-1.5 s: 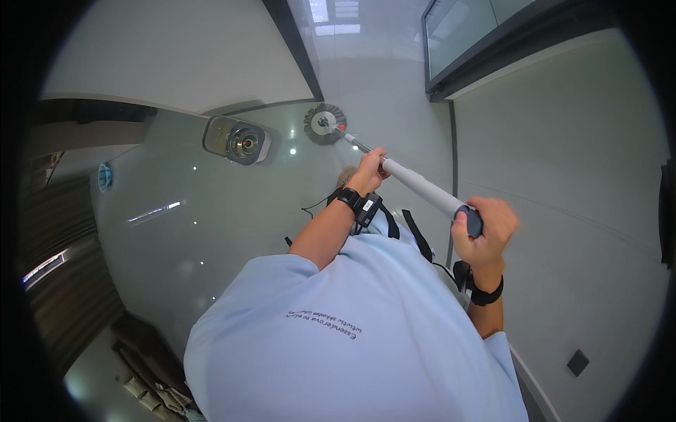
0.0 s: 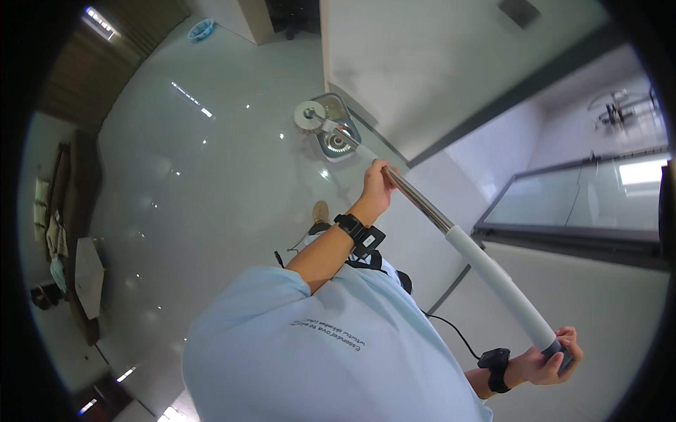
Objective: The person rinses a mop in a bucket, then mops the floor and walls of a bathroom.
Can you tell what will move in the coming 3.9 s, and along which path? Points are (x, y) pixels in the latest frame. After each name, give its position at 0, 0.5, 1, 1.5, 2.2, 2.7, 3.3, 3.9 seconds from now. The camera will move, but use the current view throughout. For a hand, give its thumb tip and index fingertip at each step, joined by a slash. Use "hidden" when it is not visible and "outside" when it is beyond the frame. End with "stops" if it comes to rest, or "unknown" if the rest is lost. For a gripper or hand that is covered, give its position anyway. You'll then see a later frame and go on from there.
spin mop with grey handle: (417, 200) (357, 139) (374, 41) outside (348, 15) (346, 8) outside outside
left hand: (387, 159)/(387, 163) (360, 130)/(367, 134) (263, 131)/(270, 131) (176, 217)/(181, 215) (148, 178)/(149, 177) (143, 173)/(143, 171) (149, 93)/(150, 90) (155, 71)/(156, 69)
right hand: (565, 350)/(563, 341) (476, 204)/(511, 206) outside outside outside outside outside outside

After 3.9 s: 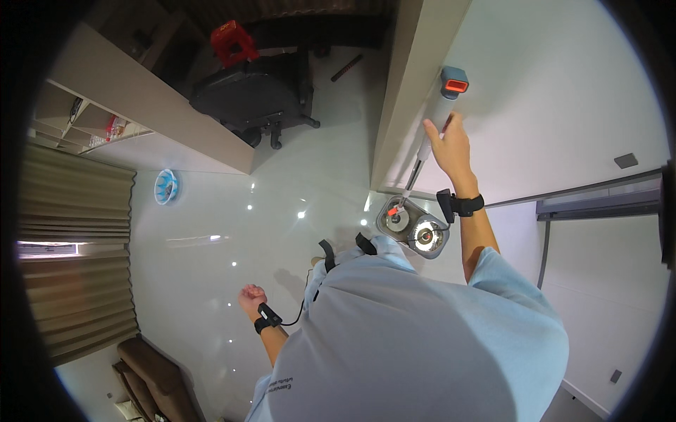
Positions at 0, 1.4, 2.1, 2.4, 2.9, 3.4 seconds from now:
spin mop with grey handle: (423, 156) (414, 164) (424, 169) (346, 172) (344, 181) (383, 171)
left hand: (245, 288)/(247, 287) (426, 153)/(407, 124) (414, 168)/(406, 143) (426, 152)/(415, 144) (402, 147)/(394, 149) (383, 161)/(379, 156)
right hand: (426, 122)/(445, 120) (413, 178)/(425, 159) (376, 231)/(380, 232) (377, 225)/(379, 226) (374, 219)/(370, 220) (378, 252)/(376, 250)

